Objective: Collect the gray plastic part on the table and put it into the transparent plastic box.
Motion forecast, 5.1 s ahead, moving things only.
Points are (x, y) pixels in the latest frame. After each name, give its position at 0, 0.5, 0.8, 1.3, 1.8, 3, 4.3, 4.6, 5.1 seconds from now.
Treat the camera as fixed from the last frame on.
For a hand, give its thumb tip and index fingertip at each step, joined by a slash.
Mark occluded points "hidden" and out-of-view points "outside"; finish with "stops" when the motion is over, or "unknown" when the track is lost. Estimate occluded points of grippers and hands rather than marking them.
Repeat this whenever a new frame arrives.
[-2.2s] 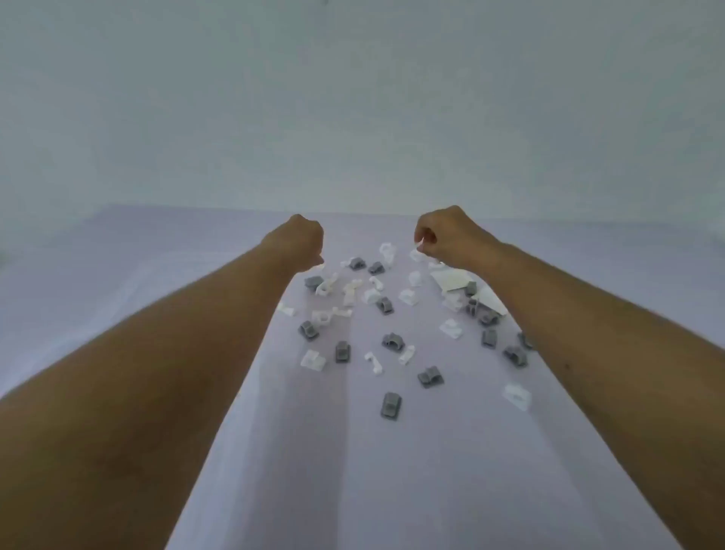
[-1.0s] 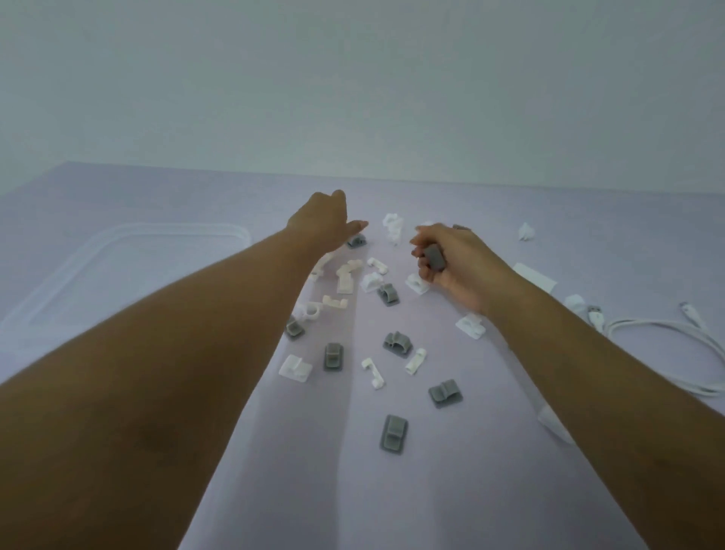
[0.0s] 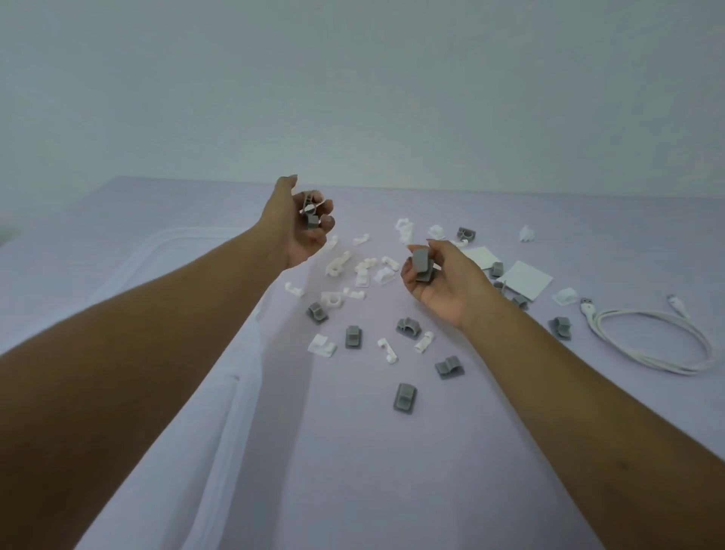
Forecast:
gray plastic clips bunch: (309, 212) (284, 214) (263, 215) (225, 217) (68, 442) (168, 530) hidden hidden hidden
gray plastic clips bunch: (421, 264) (416, 268) (411, 271) (403, 276) (151, 389) (168, 530) hidden hidden hidden
gray plastic clip: (353, 337) (353, 337) (353, 337) (353, 337) (353, 337) (353, 337) (399, 305) (425, 304) (463, 302)
gray plastic clip: (450, 367) (450, 367) (450, 367) (450, 367) (450, 367) (450, 367) (519, 297) (550, 302) (596, 310)
gray plastic clip: (404, 397) (404, 397) (404, 397) (404, 397) (404, 397) (404, 397) (404, 397) (404, 397) (452, 353)
left hand: (308, 189)/(318, 201) (346, 307)/(297, 301) (342, 297)/(306, 305) (238, 205)/(260, 205) (94, 375)/(141, 425) (285, 309)/(280, 329) (395, 313)/(420, 310) (434, 335)/(398, 356) (443, 345)/(419, 377)
right hand: (420, 245)/(412, 250) (395, 322)/(414, 308) (397, 314)/(416, 313) (385, 237)/(362, 246) (143, 417)/(136, 412) (447, 325)/(442, 325) (528, 288)/(522, 297) (556, 292)/(564, 314) (537, 333)/(550, 327)

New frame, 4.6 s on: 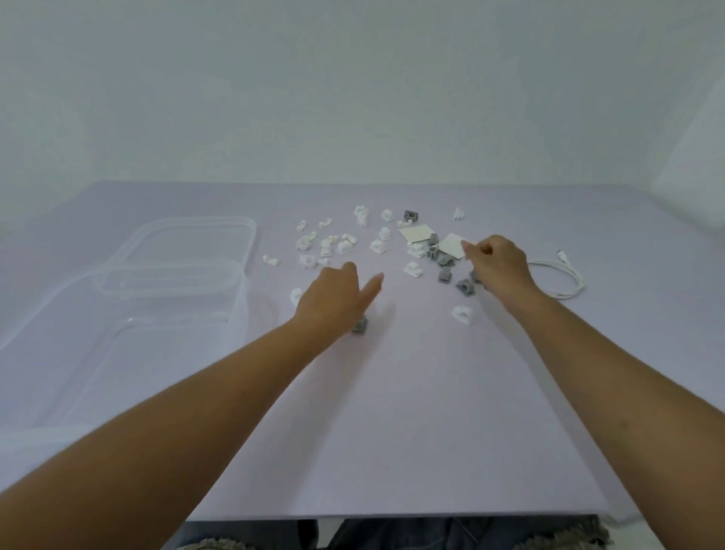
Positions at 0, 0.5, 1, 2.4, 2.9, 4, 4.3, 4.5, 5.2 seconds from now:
gray plastic clip: (369, 254) (397, 252) (426, 249) hidden hidden (121, 384) (121, 398) (162, 393) hidden
gray plastic clip: (457, 248) (489, 252) (523, 257) hidden hidden (178, 318) (186, 385) (190, 390) hidden
gray plastic clip: (360, 325) (392, 289) (427, 249) hidden hidden hidden hidden hidden hidden
left hand: (376, 274)/(351, 294) (384, 284)/(368, 309) (434, 225)/(437, 242) (421, 212)/(429, 225) (438, 244)/(423, 240) (170, 364)/(155, 378) (150, 378)/(160, 390) (124, 386)/(152, 385) (302, 223)/(300, 236)
right hand: (465, 244)/(472, 260) (457, 279)/(467, 274) (512, 227)/(514, 239) (460, 245)/(454, 248) (449, 262)/(453, 257) (168, 348)/(173, 337) (156, 385)/(185, 374) (177, 366)/(186, 369) (392, 221)/(390, 219)

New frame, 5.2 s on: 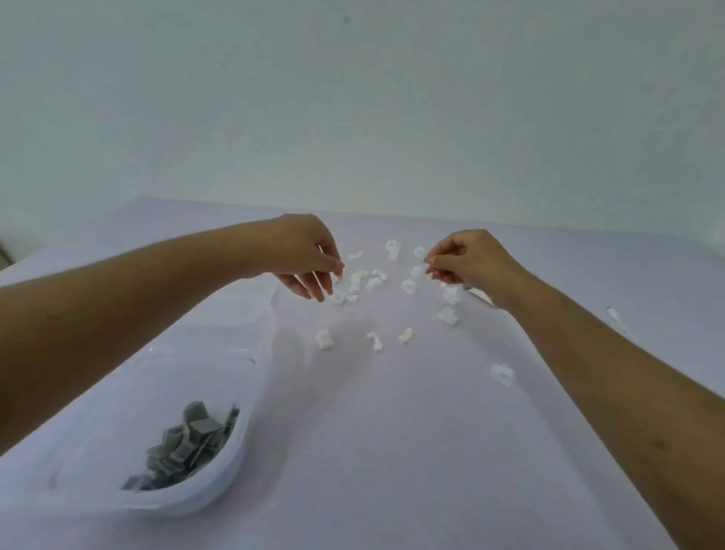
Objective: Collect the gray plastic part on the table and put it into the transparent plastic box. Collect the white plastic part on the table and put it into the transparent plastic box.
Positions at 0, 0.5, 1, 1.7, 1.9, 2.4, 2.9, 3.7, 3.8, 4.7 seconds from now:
gray plastic clip: (445, 255) (445, 255) (446, 243) (256, 253) (171, 334) (183, 412) hidden hidden hidden hidden
gray plastic clip: (470, 282) (470, 282) (480, 275) (325, 255) (225, 323) hidden hidden hidden hidden hidden
white plastic clips bunch: hidden hidden hidden hidden hidden hidden (318, 340) (330, 326) (333, 291) hidden
left hand: (339, 264)/(336, 276) (445, 246)/(442, 237) (445, 244)/(442, 245) (254, 246)/(256, 256) (182, 333)/(185, 334) (182, 412)/(184, 418) (292, 280)/(284, 282) (342, 310)/(336, 313) (334, 286)/(339, 292) (349, 273)/(334, 284)
right hand: (432, 265)/(431, 263) (465, 270)/(480, 269) (473, 274)/(475, 276) (320, 256)/(319, 256) (223, 331)/(229, 322) (199, 384)/(211, 376) (379, 290)/(376, 289) (429, 282)/(428, 282) (415, 279)/(417, 276) (395, 256)/(396, 262)

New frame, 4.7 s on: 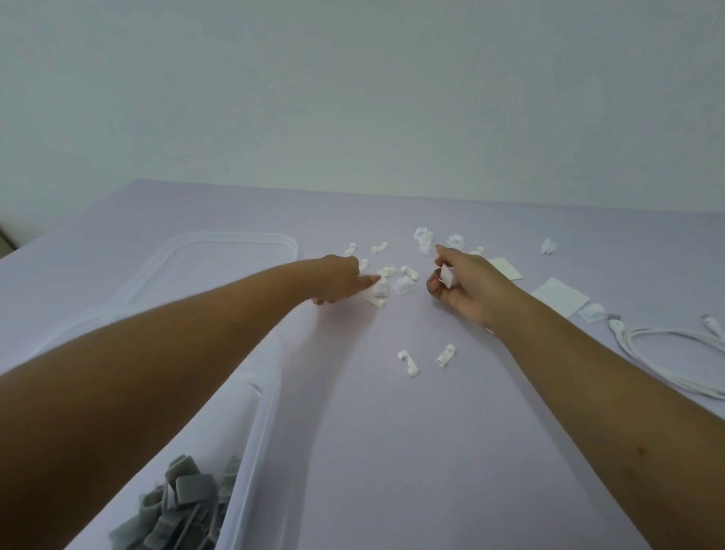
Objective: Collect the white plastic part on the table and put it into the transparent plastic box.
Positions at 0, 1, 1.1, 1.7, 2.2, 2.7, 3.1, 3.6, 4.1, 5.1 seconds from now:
white plastic clips bunch: hidden hidden (370, 268) (370, 243) (380, 225) (389, 208) (369, 199) (339, 186) (298, 168) (232, 415)
white plastic clips bunch: (447, 276) (462, 256) (463, 253) hidden hidden (501, 220) (487, 219) (466, 218) (437, 217) (234, 421)
left hand: (374, 273)/(356, 285) (369, 261)/(352, 270) (370, 253)/(365, 274) (393, 214)/(387, 234) (388, 278)/(375, 277) (394, 192)/(415, 199) (433, 222)/(410, 241) (436, 225)/(423, 239) (309, 146)/(323, 151) (173, 445)/(206, 398)
right hand: (431, 251)/(434, 260) (434, 246)/(436, 254) (456, 232)/(451, 240) (492, 226)/(491, 229) (446, 254)/(463, 244) (502, 198)/(492, 205) (458, 229)/(466, 232) (461, 216)/(464, 226) (413, 193)/(410, 188) (247, 398)/(240, 370)

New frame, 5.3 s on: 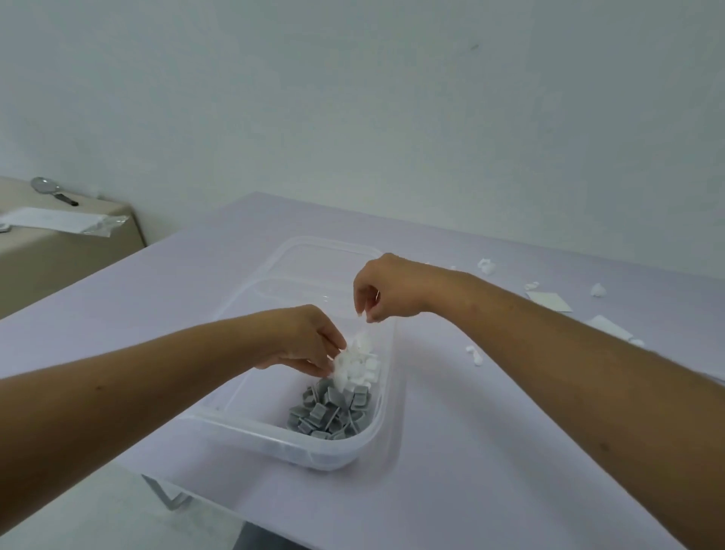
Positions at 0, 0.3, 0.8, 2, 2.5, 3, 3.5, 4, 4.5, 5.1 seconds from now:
white plastic clips bunch: hidden hidden (504, 259) (486, 265) (498, 257) (511, 264) (527, 272) (547, 282) (556, 279) (569, 275)
white plastic clips bunch: hidden hidden hidden (548, 251) (596, 271) (657, 295) (672, 313) (695, 338) (670, 411) (661, 375)
left hand: (324, 370)/(340, 350) (345, 329)/(347, 320) (448, 240)/(451, 243) (491, 270)/(484, 261) (494, 242)/(508, 248) (562, 319)/(552, 307) (571, 336)/(552, 321) (548, 272)/(548, 279) (578, 328)/(542, 313) (560, 254)/(557, 277)
right hand: (370, 316)/(362, 309) (407, 278)/(407, 261) (560, 281)/(560, 275) (547, 246)/(543, 256) (593, 281)/(618, 285) (649, 286)/(654, 292) (632, 345)/(645, 339) (689, 322)/(678, 327) (622, 374)/(643, 383) (638, 341)/(639, 357)

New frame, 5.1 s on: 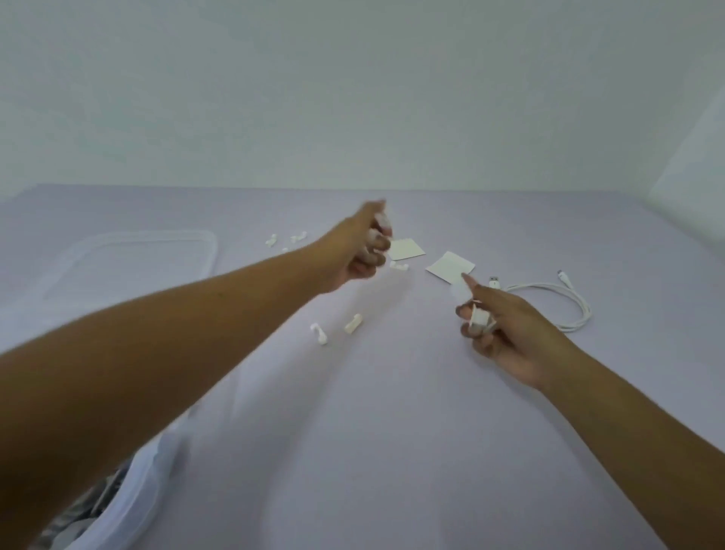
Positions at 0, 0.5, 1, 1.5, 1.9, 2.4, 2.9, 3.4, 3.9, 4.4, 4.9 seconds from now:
white plastic clips bunch: (381, 225) (46, 235) outside (93, 387) (93, 387) (93, 387) (93, 387) (93, 387) (93, 387) (93, 387) hidden
white plastic clips bunch: (476, 312) (280, 286) (92, 339) (104, 392) (104, 392) (104, 392) (104, 392) (104, 392) (104, 392) (104, 392) hidden
narrow white plastic clip: (318, 333) (318, 333) (318, 333) (318, 333) (318, 333) (320, 310) (321, 284) hidden hidden hidden hidden
narrow white plastic clip: (233, 285) (233, 285) (233, 285) (233, 285) (233, 285) (233, 285) (256, 271) (278, 257) hidden hidden hidden
left hand: (379, 201)/(377, 228) (112, 206)/(147, 208) (87, 343)/(108, 353) (82, 342)/(128, 355) (79, 272)/(112, 274) (244, 273)/(225, 251) (265, 241)/(253, 263) (270, 244)/(272, 240) (301, 269)/(273, 263) (279, 248)/(284, 263) (256, 223)/(259, 224)
right hand: (462, 278)/(463, 294) (281, 260)/(277, 261) (105, 347)/(120, 337) (130, 335)/(132, 331) (299, 229)/(297, 227) (298, 322)/(311, 292) (319, 283)/(318, 290) (357, 279)/(367, 298) (326, 305)/(353, 278) (357, 270)/(346, 276) (325, 231)/(337, 235)

